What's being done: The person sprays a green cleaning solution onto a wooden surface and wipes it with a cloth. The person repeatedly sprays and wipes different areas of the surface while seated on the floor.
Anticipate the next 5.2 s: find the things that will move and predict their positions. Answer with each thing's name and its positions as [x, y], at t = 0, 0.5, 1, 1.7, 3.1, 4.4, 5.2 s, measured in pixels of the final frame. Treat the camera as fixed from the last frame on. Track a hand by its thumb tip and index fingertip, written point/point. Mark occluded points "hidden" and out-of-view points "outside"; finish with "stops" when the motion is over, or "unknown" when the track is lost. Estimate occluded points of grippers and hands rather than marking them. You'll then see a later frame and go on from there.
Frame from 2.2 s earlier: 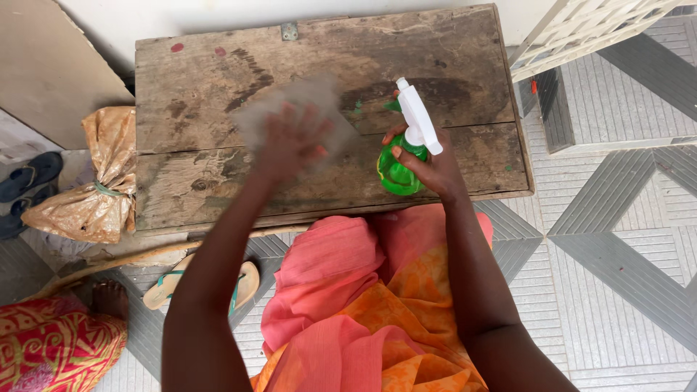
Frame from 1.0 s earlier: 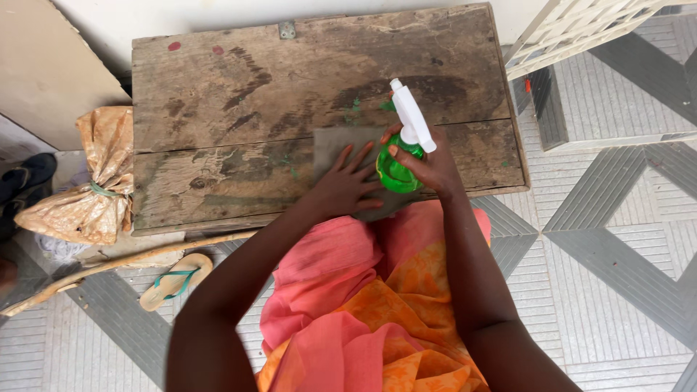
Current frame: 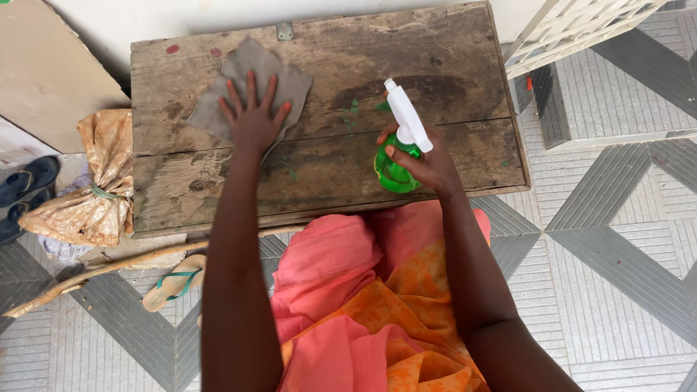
gray cleaning cloth: [252, 96] [325, 152] [368, 110] [349, 91] [242, 128] [233, 60] [166, 124]
left hand: [291, 104]/[274, 74] [351, 193]/[359, 159] [390, 147]/[395, 119] [388, 117]/[385, 82] [280, 140]/[266, 108] [269, 52]/[249, 25] [187, 121]/[158, 100]

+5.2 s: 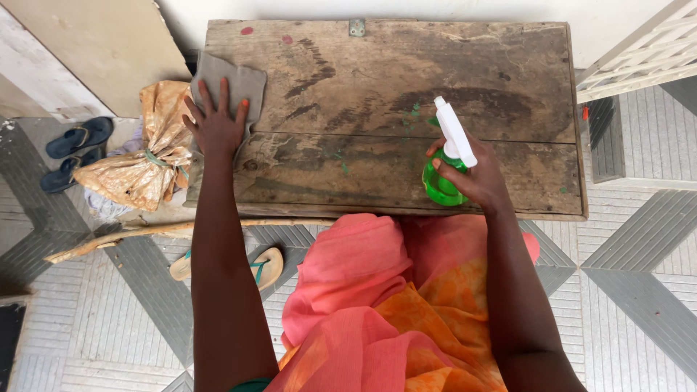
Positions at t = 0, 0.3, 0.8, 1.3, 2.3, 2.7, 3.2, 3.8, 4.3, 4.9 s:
gray cleaning cloth: [227, 102] [226, 142] [350, 155] [341, 100] [367, 129] [397, 92] [242, 113] [300, 116] [412, 150] [216, 170]
left hand: [246, 102]/[223, 79] [253, 144]/[230, 120] [383, 180]/[378, 145] [371, 115]/[365, 83] [399, 152]/[398, 118] [429, 112]/[427, 79] [274, 114]/[254, 90] [331, 109]/[306, 88] [442, 184]/[450, 150] [249, 188]/[230, 155]
right hand: [434, 163]/[437, 143] [437, 160]/[439, 144] [432, 162]/[433, 146] [442, 153]/[441, 144] [436, 161]/[439, 147] [443, 163]/[444, 150] [440, 163]/[442, 151] [440, 156]/[441, 143] [447, 153]/[448, 144] [440, 154]/[440, 146]

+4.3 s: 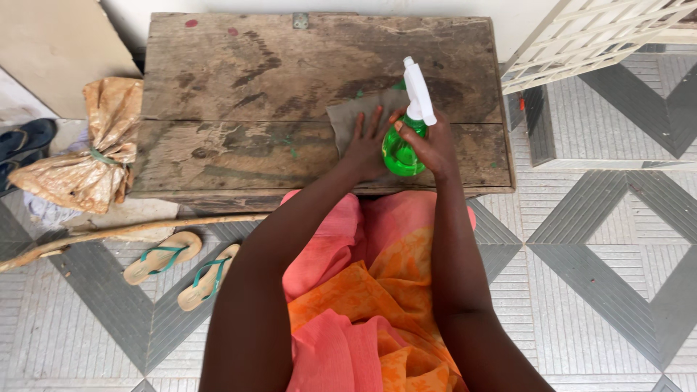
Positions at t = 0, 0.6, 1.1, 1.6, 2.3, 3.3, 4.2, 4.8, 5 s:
gray cleaning cloth: [370, 131] [172, 152] [293, 87] [394, 94] [330, 37] [176, 118] [302, 151] [265, 104] [343, 90]
left hand: [399, 163]/[406, 131] [208, 171]/[188, 138] [328, 100]/[314, 67] [413, 122]/[426, 102] [356, 42]/[349, 15] [210, 119]/[188, 94] [328, 180]/[331, 148] [299, 108]/[282, 81] [374, 107]/[369, 78]

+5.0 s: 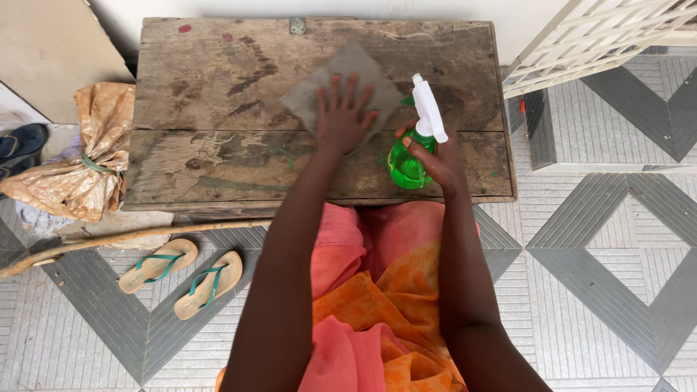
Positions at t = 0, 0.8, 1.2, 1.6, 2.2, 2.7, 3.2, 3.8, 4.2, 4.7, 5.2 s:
gray cleaning cloth: [343, 96] [169, 158] [195, 133] [357, 103] [281, 152] [232, 153] [338, 106] [183, 126] [358, 86] [305, 47] [182, 38]
left hand: [375, 113]/[370, 83] [204, 165]/[187, 135] [230, 131]/[206, 107] [393, 123]/[386, 91] [312, 176]/[310, 144] [269, 170]/[256, 138] [369, 128]/[370, 99] [216, 107]/[183, 95] [390, 108]/[391, 79] [337, 57]/[330, 29] [219, 27]/[196, 4]
right hand: [406, 141]/[407, 121] [402, 146]/[401, 132] [401, 145]/[401, 129] [406, 142]/[411, 109] [398, 146]/[397, 121] [393, 149]/[392, 129] [400, 151]/[400, 115] [393, 149]/[393, 115] [397, 151]/[395, 121] [398, 151]/[396, 119] [398, 149]/[395, 115]

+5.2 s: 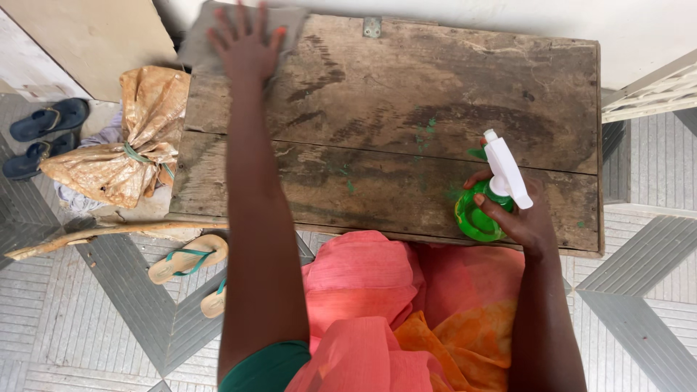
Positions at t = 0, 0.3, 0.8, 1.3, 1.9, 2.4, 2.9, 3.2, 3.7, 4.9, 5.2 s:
gray cleaning cloth: [242, 35] [227, 64] [304, 145] [417, 147] [216, 155] [382, 106] [300, 159] [270, 118] [377, 183] [230, 147] [355, 100]
green spray bottle with white nozzle: [491, 196] [488, 200] [494, 193] [498, 194] [461, 150] [471, 151] [480, 160] [474, 160] [487, 159] [471, 157] [480, 166]
left hand: [283, 26]/outside [246, 60]/[220, 32] [340, 165]/[326, 127] [444, 186]/[455, 150] [244, 156]/[221, 127] [414, 126]/[413, 92] [334, 186]/[332, 149] [308, 120]/[287, 91] [397, 221]/[409, 186] [274, 156]/[256, 124] [391, 117]/[381, 83]
right hand: [475, 197]/[477, 157] [474, 201]/[474, 173] [478, 190]/[480, 178] [485, 192]/[486, 179] [447, 144]/[447, 136] [456, 146]/[458, 136] [467, 158]/[468, 149] [461, 155]/[464, 136] [474, 155]/[476, 146] [455, 161]/[457, 152] [465, 165]/[469, 153]

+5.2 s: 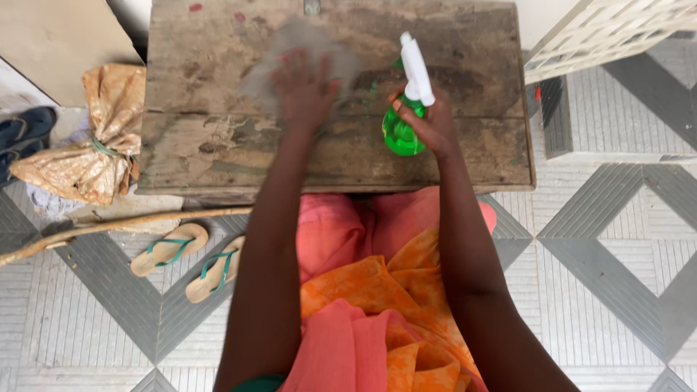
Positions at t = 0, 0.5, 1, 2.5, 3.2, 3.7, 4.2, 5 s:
gray cleaning cloth: [302, 70] [276, 145] [350, 78] [250, 80] [256, 104] [360, 108] [247, 73] [271, 117]
left hand: [337, 82]/[323, 52] [311, 165]/[307, 132] [386, 99]/[384, 67] [288, 82]/[269, 54] [293, 114]/[282, 83] [385, 143]/[395, 114] [286, 84]/[274, 55] [306, 132]/[299, 101]

